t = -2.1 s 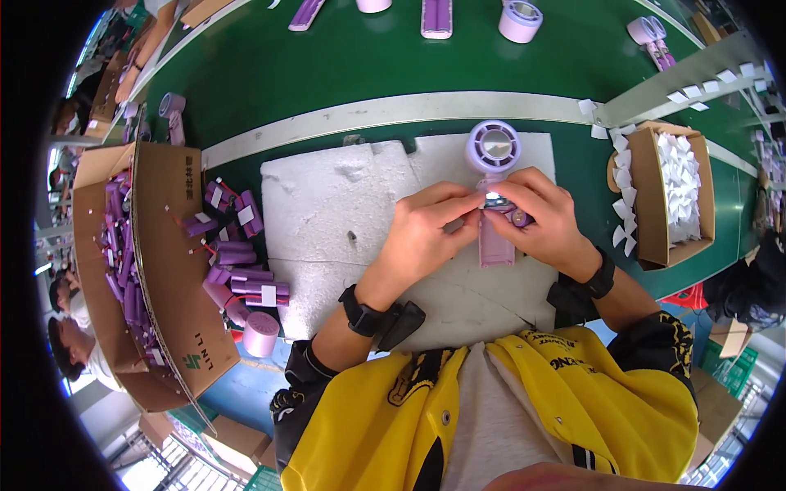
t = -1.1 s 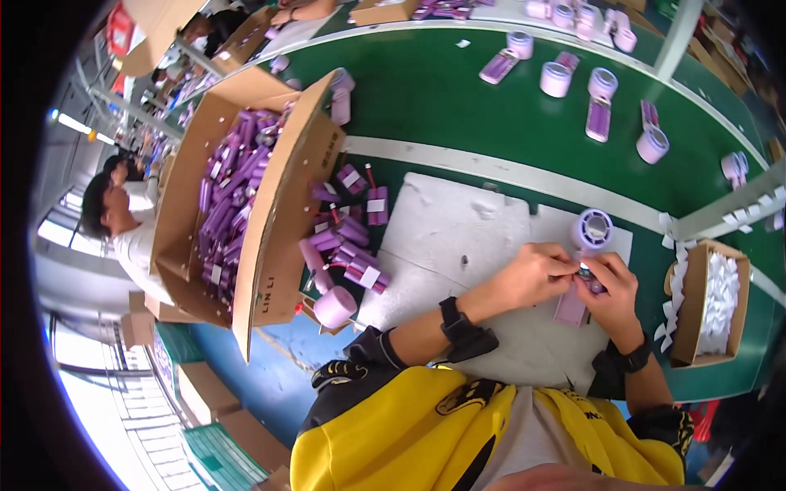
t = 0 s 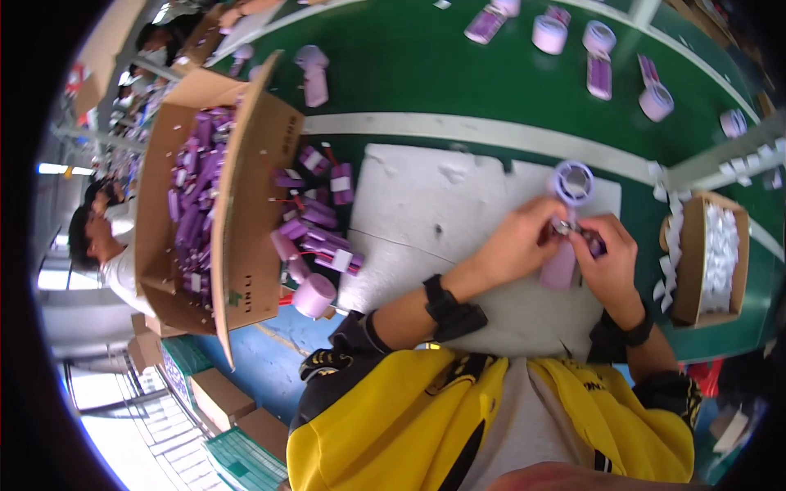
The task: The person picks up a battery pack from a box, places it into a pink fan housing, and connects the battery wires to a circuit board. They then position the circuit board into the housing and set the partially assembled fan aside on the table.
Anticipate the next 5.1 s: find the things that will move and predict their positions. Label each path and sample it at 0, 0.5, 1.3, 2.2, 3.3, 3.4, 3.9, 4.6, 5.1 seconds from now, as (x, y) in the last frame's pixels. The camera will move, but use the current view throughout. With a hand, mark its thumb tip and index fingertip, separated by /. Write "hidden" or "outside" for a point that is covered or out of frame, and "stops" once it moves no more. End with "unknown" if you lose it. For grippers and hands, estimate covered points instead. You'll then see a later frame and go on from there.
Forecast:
pink handheld fan housing: (567, 211) (560, 214) (582, 209) (562, 197) (555, 192) (555, 193) (557, 189) stops
small green circuit board: (561, 226) (553, 231) (573, 221) hidden (555, 210) (556, 211) (559, 207) stops
left hand: (556, 242)/(564, 214) (542, 244)/(555, 215) (568, 235)/(581, 212) (555, 216)/(574, 203) stops
right hand: (576, 236)/(582, 224) (562, 238)/(567, 226) (589, 232)/(592, 219) (603, 242)/(598, 217) (604, 239)/(607, 235) (604, 238)/(606, 235) (600, 238)/(604, 233) (605, 234)/(611, 228) (689, 222)/(691, 214)

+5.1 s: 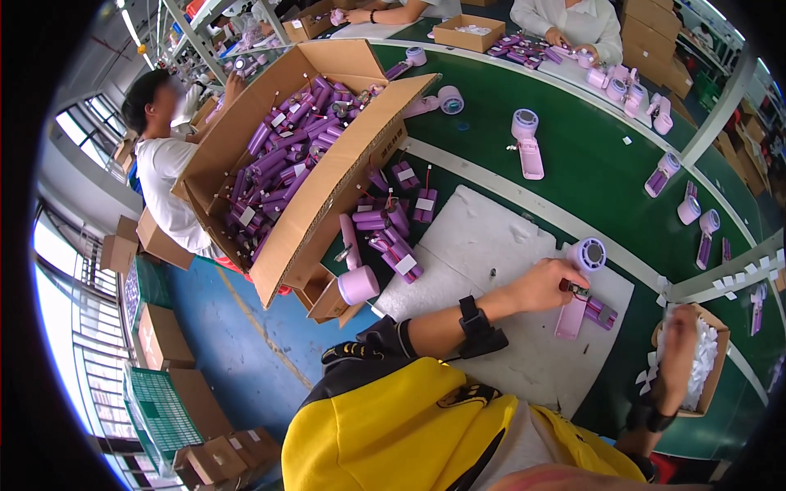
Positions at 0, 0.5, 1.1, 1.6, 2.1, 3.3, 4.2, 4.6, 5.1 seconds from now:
pink handheld fan housing: (581, 275) (572, 274) (574, 280) (573, 281) (576, 280) (577, 282) (556, 279) (554, 280) (569, 286)
purple battery pack: (601, 313) (601, 313) (588, 335) (590, 330) (570, 323) (568, 319) (558, 312) (559, 312) (563, 320)
small green circuit board: (577, 290) (570, 290) (570, 298) (572, 299) hidden hidden (546, 293) (548, 294) (562, 300)
left hand: (565, 296)/(583, 287) (562, 297)/(579, 285) (562, 305)/(580, 291) (565, 304)/(579, 291) (564, 299)/(581, 290) (561, 299)/(583, 290) (537, 314)/(560, 285) (539, 315)/(559, 286) (557, 311)/(574, 290)
right hand: (671, 326)/(675, 320) (607, 323)/(619, 299) (587, 350)/(585, 302) (579, 363)/(585, 308) (561, 352)/(576, 307) (562, 342)/(579, 325) (532, 342)/(558, 296) (528, 347)/(555, 298) (549, 346)/(573, 305)

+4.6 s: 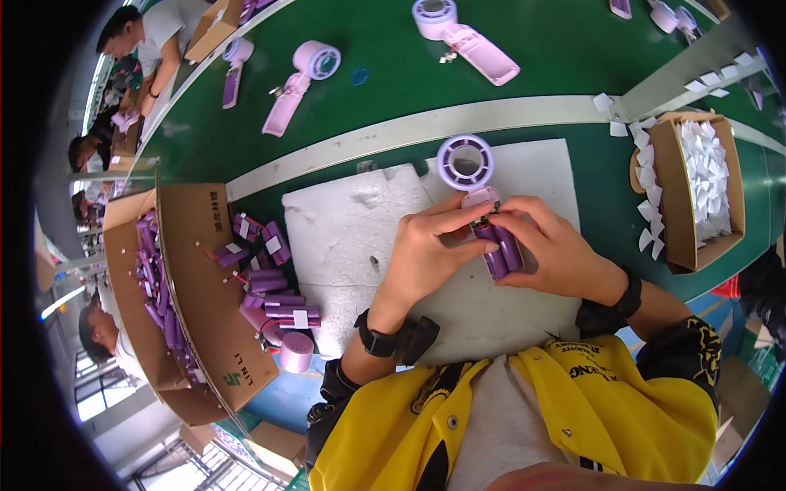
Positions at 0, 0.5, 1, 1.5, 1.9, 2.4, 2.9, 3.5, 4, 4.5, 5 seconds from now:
pink handheld fan housing: (480, 198) (505, 187) (512, 174) (518, 169) (522, 168) (524, 168) (524, 171) (519, 180) stops
purple battery pack: (500, 249) (524, 236) (534, 221) (537, 213) (543, 215) (547, 213) (545, 218) (540, 227) stops
small green circuit board: (483, 220) (507, 209) (517, 198) (520, 193) (523, 189) (526, 189) (525, 191) (522, 204) stops
left hand: (489, 248)/(489, 203) (511, 224)/(513, 188) (521, 218)/(527, 180) (524, 225)/(535, 177) (526, 221)/(536, 173) (530, 219)/(540, 172) (529, 223)/(539, 175) (527, 235)/(534, 190) (528, 237)/(533, 186) (522, 235)/(527, 188) (525, 240)/(527, 191)
right hand: (505, 282)/(492, 222) (532, 260)/(524, 206) (544, 249)/(535, 194) (551, 242)/(539, 188) (547, 247)/(538, 188) (556, 247)/(542, 187) (559, 249)/(538, 196) (549, 254)/(526, 205) (550, 258)/(538, 200) (548, 258)/(536, 204) (547, 259)/(540, 210)

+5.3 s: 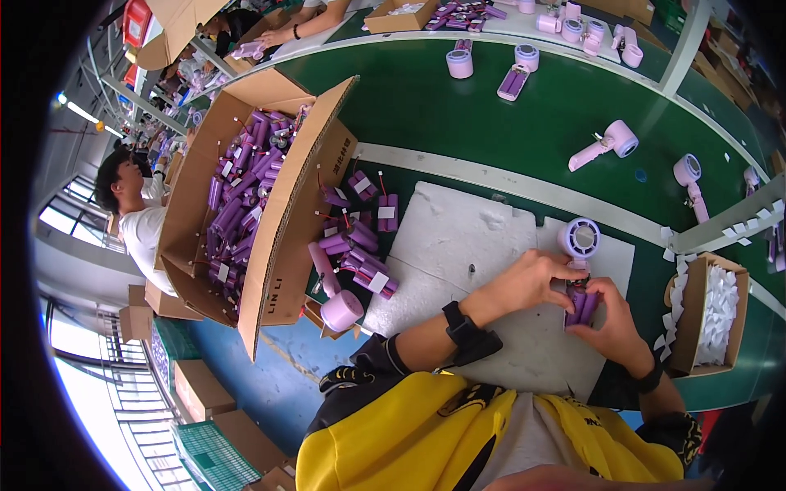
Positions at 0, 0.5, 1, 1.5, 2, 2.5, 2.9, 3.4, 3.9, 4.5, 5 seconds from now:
pink handheld fan housing: (578, 264) (570, 257) (565, 257) (571, 257) (572, 258) (563, 255) (565, 260) (567, 259) (556, 253) (557, 253) (564, 263)
purple battery pack: (581, 307) (599, 298) (582, 296) (576, 294) hidden hidden hidden hidden hidden hidden hidden
small green circuit board: (576, 284) (561, 273) (567, 272) (573, 272) (578, 272) (571, 267) (573, 271) (576, 272) (570, 269) (567, 267) (574, 275)
left hand: (564, 308)/(583, 272) (557, 293)/(578, 267) (550, 277)/(571, 264) (566, 273)/(578, 265) (569, 273)/(582, 264) (560, 269)/(573, 261) (562, 272)/(574, 264) (565, 272)/(574, 262) (558, 268)/(566, 259) (554, 265)/(562, 258) (562, 271)/(569, 265)
right hand: (572, 328)/(588, 290) (589, 286)/(583, 267) (566, 286)/(570, 280) (571, 285)/(573, 284) (575, 288)/(575, 288) (565, 288)/(568, 287) (566, 293)/(568, 295) (566, 293)/(571, 297) (558, 286)/(562, 287) (558, 290)/(562, 291) (562, 297)/(567, 300)

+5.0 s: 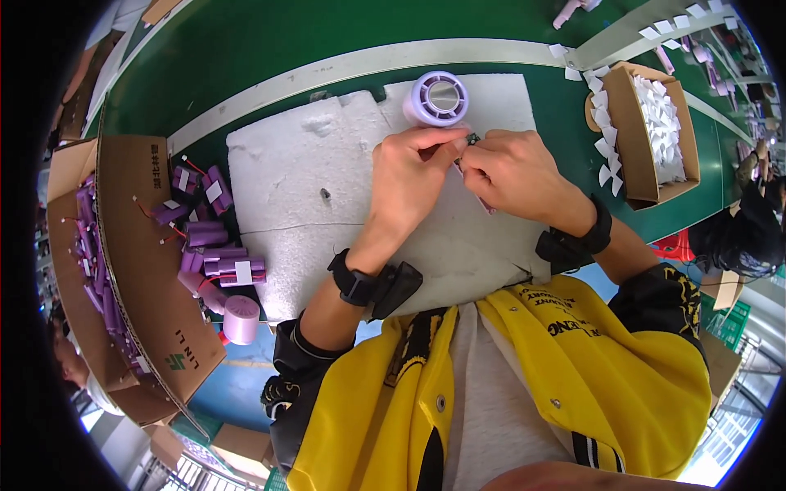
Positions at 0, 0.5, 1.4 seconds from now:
pink handheld fan housing: (453, 131) (440, 128) (418, 123)
small green circuit board: (472, 139) (479, 141) (420, 114)
right hand: (471, 170)/(478, 171) (478, 172)/(482, 174) (540, 157)/(534, 141)

